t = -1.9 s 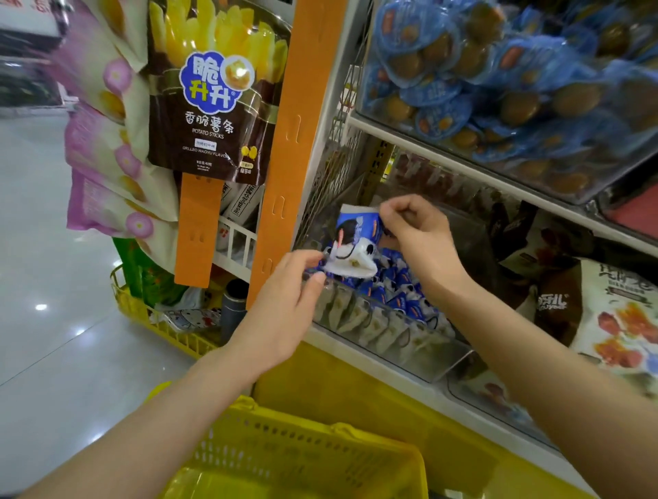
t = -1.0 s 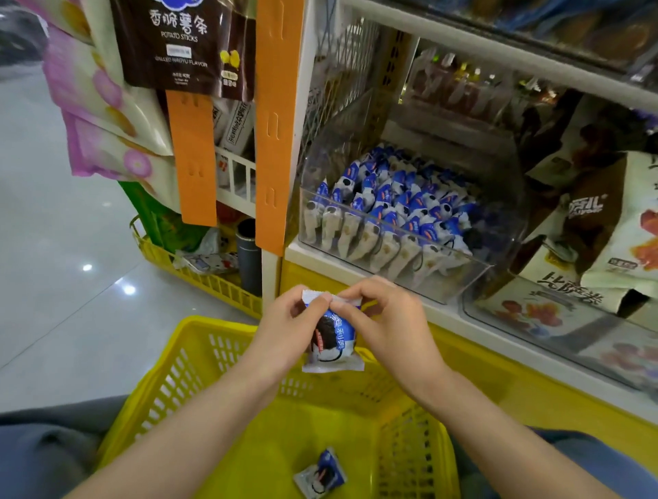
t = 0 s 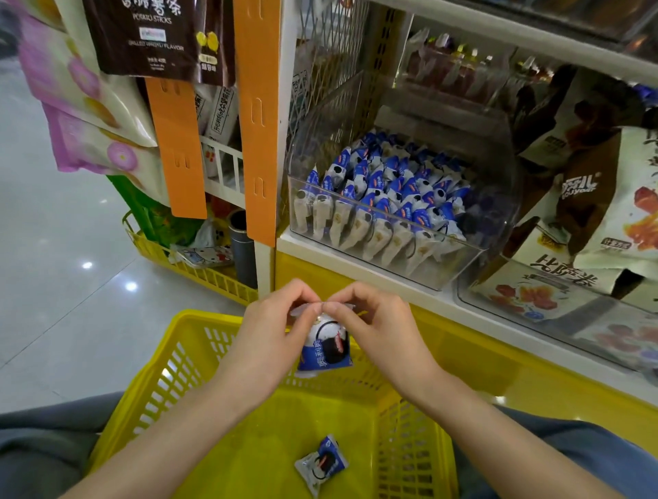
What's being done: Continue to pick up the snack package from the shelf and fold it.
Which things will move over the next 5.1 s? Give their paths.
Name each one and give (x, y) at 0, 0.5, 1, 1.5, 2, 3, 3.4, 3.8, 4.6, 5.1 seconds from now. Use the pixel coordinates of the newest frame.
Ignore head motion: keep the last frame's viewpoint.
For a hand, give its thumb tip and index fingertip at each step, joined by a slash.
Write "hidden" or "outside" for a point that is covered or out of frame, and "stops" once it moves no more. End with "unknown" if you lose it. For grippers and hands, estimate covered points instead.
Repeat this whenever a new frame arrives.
blue and white cookie packet: (324, 341) (337, 292) (317, 297) (326, 300) (327, 303) (320, 318) (319, 312) (324, 307) (324, 289) (334, 285)
left hand: (324, 302)/(324, 312) (304, 290)/(318, 309) (313, 290)/(328, 285) (312, 300)/(333, 277) (324, 305)/(319, 258) (306, 310)/(316, 281) (300, 289)/(316, 276) (305, 298)/(318, 267) (312, 288)/(325, 273) (330, 276)/(336, 271)
right hand: (320, 304)/(319, 307) (352, 275)/(349, 275) (335, 291)/(340, 269) (339, 296)/(328, 280) (327, 300)/(335, 283) (308, 319)/(321, 300) (306, 315)/(316, 288) (316, 308)/(320, 280) (319, 307)/(326, 267) (338, 282)/(338, 274)

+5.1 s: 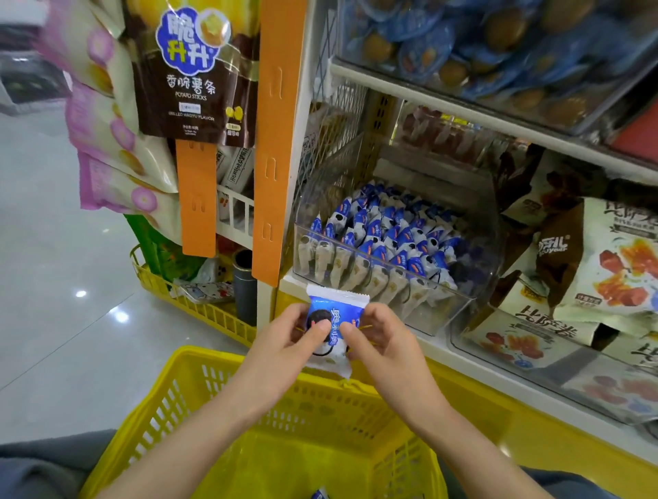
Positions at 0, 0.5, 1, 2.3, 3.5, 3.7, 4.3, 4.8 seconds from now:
blue and white cookie packet: (333, 327) (295, 264) (287, 243) (379, 191) hidden hidden hidden hidden
blue and white cookie packet: hidden hidden hidden (296, 284) (302, 279) (312, 304) (316, 361) (335, 318)
left hand: (330, 319)/(335, 313) (291, 257)/(294, 251) (288, 239)/(287, 231) (290, 268)/(299, 264) (302, 265)/(302, 256) (315, 293)/(313, 280) (318, 320)/(323, 333) (325, 335)/(321, 320)
right hand: (338, 325)/(338, 317) (369, 196)/(365, 190) (369, 199)/(363, 208) (384, 173)/(390, 199) (348, 180)/(343, 188) (328, 264)/(322, 260) (322, 331)/(324, 336) (363, 309)/(363, 316)

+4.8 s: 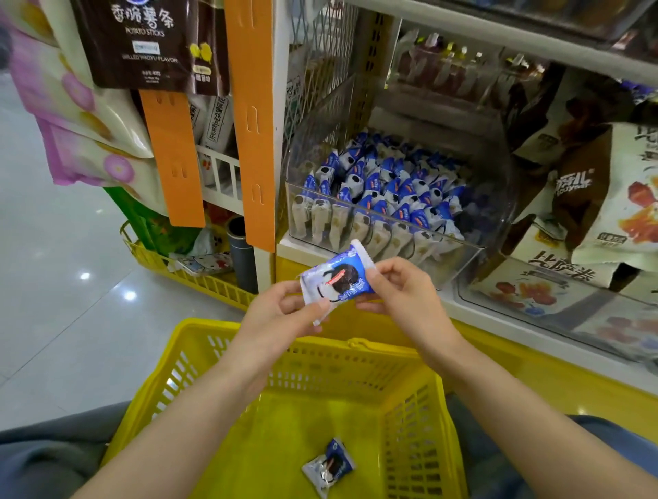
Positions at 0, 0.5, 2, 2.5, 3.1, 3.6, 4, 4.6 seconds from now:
blue and white cookie packet: (337, 280) (326, 317) (321, 295) (333, 299) (322, 316) (327, 295) (330, 282) (290, 221)
left hand: (328, 298)/(322, 283) (316, 288)/(322, 302) (314, 285)/(319, 268) (333, 303)/(328, 263) (309, 290)/(318, 293) (334, 294)/(338, 281) (325, 278)/(332, 269) (285, 215)/(289, 210)
right hand: (366, 269)/(366, 276) (326, 295)/(325, 277) (339, 284)/(335, 273) (336, 288)/(344, 289) (315, 306)/(322, 278) (307, 319)/(335, 254) (335, 283)/(339, 259) (365, 162)/(370, 160)

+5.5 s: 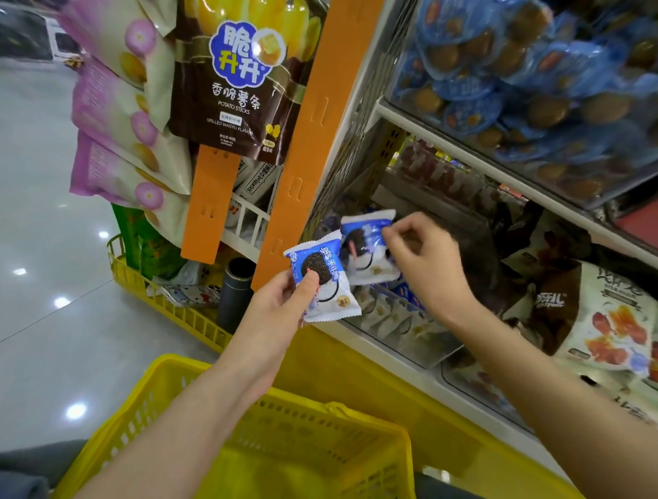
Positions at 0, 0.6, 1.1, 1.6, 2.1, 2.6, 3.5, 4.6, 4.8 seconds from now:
blue and white cookie packet: (322, 278) (337, 306) (391, 220) (365, 253) hidden hidden hidden hidden hidden
blue and white cookie packet: (368, 248) (333, 358) (313, 301) (308, 289) (307, 287) (321, 336) (343, 352) (331, 398) (336, 396)
left hand: (317, 272)/(330, 273) (344, 308)/(349, 299) (319, 287)/(320, 282) (314, 273)/(313, 265) (313, 270)/(307, 259) (332, 330)/(327, 311) (348, 359)/(340, 347) (341, 350)/(340, 371) (341, 349)/(341, 366)
right hand: (384, 229)/(385, 237) (359, 285)/(345, 284) (398, 204)/(397, 223) (360, 240)/(373, 246) (352, 222)/(361, 241) (332, 318)/(332, 313) (368, 334)/(368, 341) (337, 363)/(341, 367) (341, 359)/(343, 365)

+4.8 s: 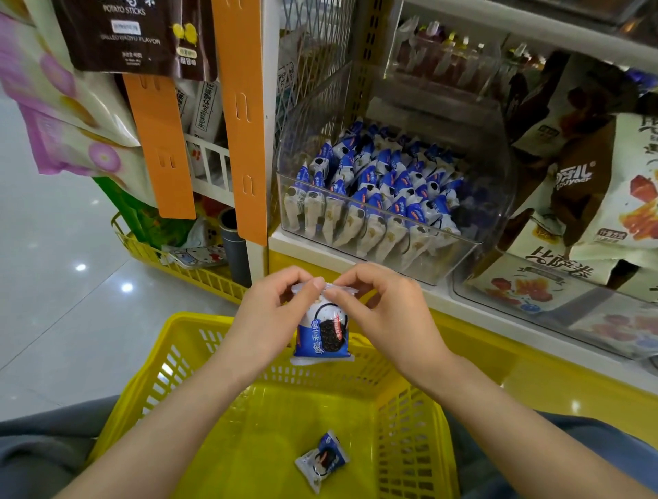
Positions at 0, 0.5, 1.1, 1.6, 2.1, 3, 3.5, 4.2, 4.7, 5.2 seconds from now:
blue and white cookie packet: (323, 325) (307, 288) (320, 291) (317, 299) (314, 302) (308, 292) (294, 240) (284, 200) (284, 205) (305, 230)
blue and white cookie packet: hidden hidden hidden hidden hidden hidden hidden hidden (326, 193) (304, 290)
left hand: (324, 278)/(326, 295) (297, 263)/(322, 279) (333, 299)/(317, 259) (308, 284)/(305, 253) (295, 281)/(305, 295) (326, 287)/(323, 265) (297, 240)/(304, 222) (283, 196)/(287, 183) (271, 202)/(285, 197) (290, 226)/(317, 228)
right hand: (323, 288)/(326, 293) (313, 316)/(314, 311) (327, 286)/(334, 282) (311, 302)/(321, 280) (310, 301)/(312, 277) (301, 310)/(311, 243) (356, 188)/(351, 171) (368, 150)/(371, 156) (324, 159)/(323, 158) (306, 195)/(303, 211)

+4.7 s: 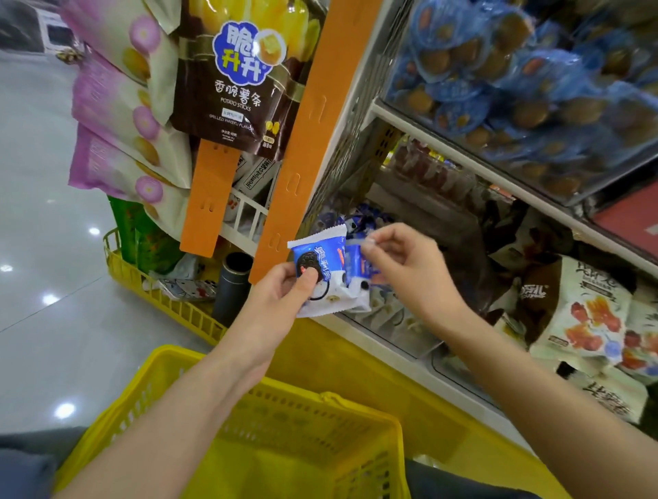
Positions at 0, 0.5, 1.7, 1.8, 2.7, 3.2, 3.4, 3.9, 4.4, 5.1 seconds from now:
blue and white cookie packet: (323, 272) (338, 296) (369, 241) (370, 245) (366, 252) hidden hidden hidden hidden hidden
blue and white cookie packet: (359, 270) (330, 347) (318, 286) (318, 286) (320, 292) (318, 293) (320, 295) (337, 348) (327, 371) (318, 355)
left hand: (316, 269)/(322, 265) (336, 293)/(343, 294) (316, 272)/(309, 258) (316, 273)/(309, 258) (318, 278)/(310, 262) (316, 279)/(310, 264) (322, 283)/(314, 269) (342, 332)/(339, 323) (333, 327)/(330, 344) (308, 324)/(314, 340)
right hand: (362, 243)/(363, 244) (346, 269)/(336, 279) (363, 232)/(374, 237) (364, 237)/(375, 239) (358, 241)/(374, 243) (356, 246)/(362, 232) (365, 235)/(372, 225) (348, 326)/(343, 322) (334, 341)/(332, 338) (322, 382)/(326, 340)

